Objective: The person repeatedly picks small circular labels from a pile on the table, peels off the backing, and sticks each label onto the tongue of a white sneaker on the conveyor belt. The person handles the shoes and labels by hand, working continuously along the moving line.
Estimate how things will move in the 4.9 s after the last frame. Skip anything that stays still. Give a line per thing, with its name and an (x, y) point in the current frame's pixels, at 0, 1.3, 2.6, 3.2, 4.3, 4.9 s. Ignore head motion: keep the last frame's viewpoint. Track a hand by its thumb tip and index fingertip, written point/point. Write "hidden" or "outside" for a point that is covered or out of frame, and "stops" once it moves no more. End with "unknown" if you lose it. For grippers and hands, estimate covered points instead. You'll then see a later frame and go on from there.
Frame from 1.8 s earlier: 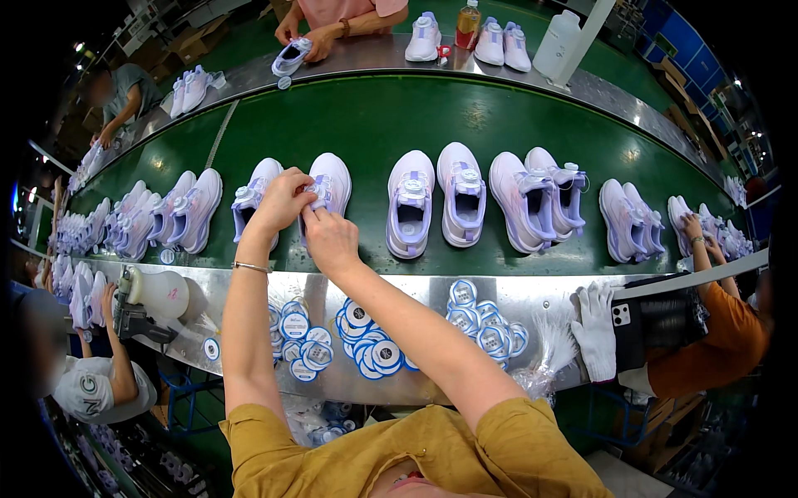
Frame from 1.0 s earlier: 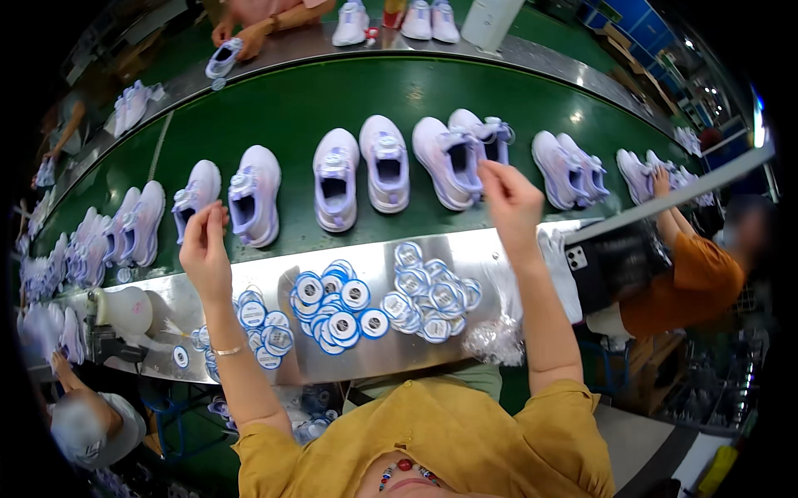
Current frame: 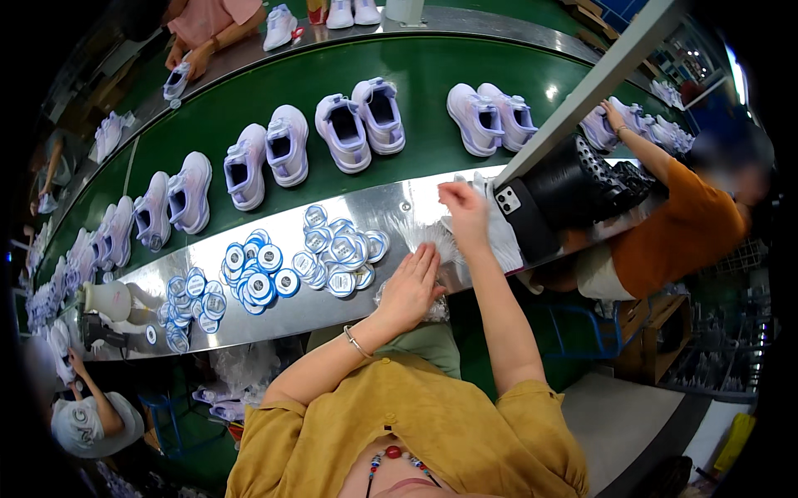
round pale blue label: hidden (312, 259) (291, 266) (248, 269) (185, 300) hidden
thin clear plastic tag fastener: (441, 203) (347, 252) (302, 254) (257, 262) (181, 292) (186, 280)
left hand: (439, 288)/(436, 254) (313, 257)/(304, 258) (295, 262)/(296, 258) (248, 269)/(249, 264) (177, 290)/(179, 289) (179, 271)/(177, 274)
right hand: (443, 191)/(441, 185) (350, 254)/(354, 255) (305, 261)/(310, 258) (259, 263)/(265, 262) (184, 298)/(189, 301) (186, 280)/(192, 282)

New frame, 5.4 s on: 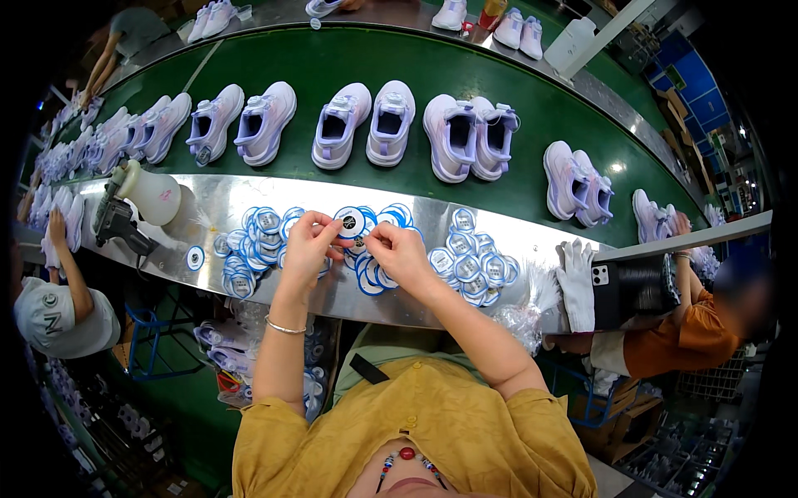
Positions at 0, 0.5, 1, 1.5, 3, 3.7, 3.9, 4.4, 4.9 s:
white and lilac sneaker: (493, 139) (493, 139) (493, 139) (493, 139) (493, 139) (493, 139) (493, 139) (493, 139) (500, 159)
round blue-rimmed label with black center: (349, 223) (347, 210) (319, 200) (290, 179) (285, 154) (286, 156) (285, 156) (288, 164) (291, 171)
thin clear plastic tag fastener: (363, 239) (354, 217) (325, 178) (303, 146) (274, 124) (281, 117) (283, 117) hidden hidden
left hand: (340, 222)/(335, 224) (333, 220)/(333, 219) (313, 190)/(316, 186) (286, 142)/(289, 140) (269, 134)/(274, 118) (282, 133)/(283, 110) (284, 134)/(283, 114) (314, 119)/(309, 98) (519, 172)/(521, 170)
right hand: (369, 239)/(372, 243) (357, 221)/(359, 224) (329, 188)/(329, 182) (319, 151)/(323, 154) (278, 127)/(277, 123) (286, 132)/(284, 121) (287, 131)/(286, 122) (411, 106)/(414, 99) (551, 174)/(552, 168)

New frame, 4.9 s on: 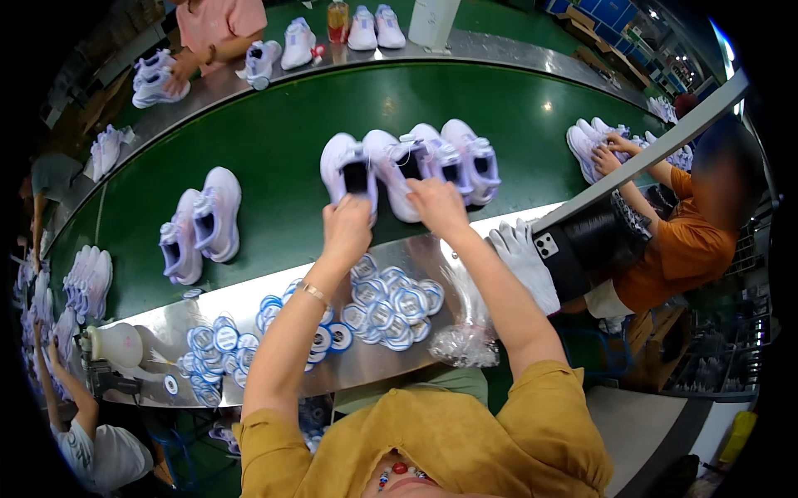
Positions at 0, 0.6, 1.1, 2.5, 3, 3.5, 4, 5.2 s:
white and lilac sneaker: (349, 177) (398, 170) stops
white and lilac sneaker: (397, 173) (441, 162) stops
round pale blue label: hidden hidden hidden (416, 322) (404, 347) (411, 362) (409, 379) (353, 390)
round blue-rimmed label with black center: hidden hidden hidden hidden hidden hidden (339, 374) (301, 362)
thin clear plastic tag fastener: hidden hidden (493, 240) (483, 322) (427, 346) (430, 361) (417, 367) (344, 384)
left hand: (365, 218)/(366, 215) (481, 235)/(478, 219) (512, 298)/(501, 273) (426, 321)/(418, 315) (399, 342)/(393, 337) (417, 359)/(411, 352) (401, 371)/(408, 368) (303, 347)/(294, 343)
right hand: (407, 197)/(409, 188) (504, 236)/(504, 226) (494, 231)/(496, 225) (486, 328)/(485, 322) (432, 351)/(435, 348) (439, 360)/(442, 361) (420, 375)/(424, 372) (345, 385)/(351, 385)

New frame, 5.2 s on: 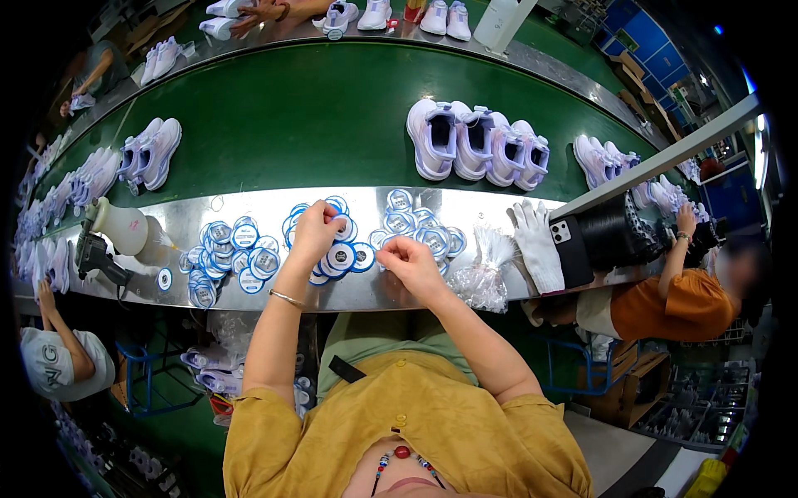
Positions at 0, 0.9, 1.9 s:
round blue-rimmed label with black center: (340, 227) (412, 191) (463, 174)
thin clear plastic tag fastener: (377, 254) (412, 185) (470, 153)
left hand: (342, 221)/(334, 216) (407, 181)/(406, 184) (458, 147)/(457, 148)
right hand: (378, 254)/(382, 259) (417, 189)/(419, 191) (484, 157)/(482, 155)

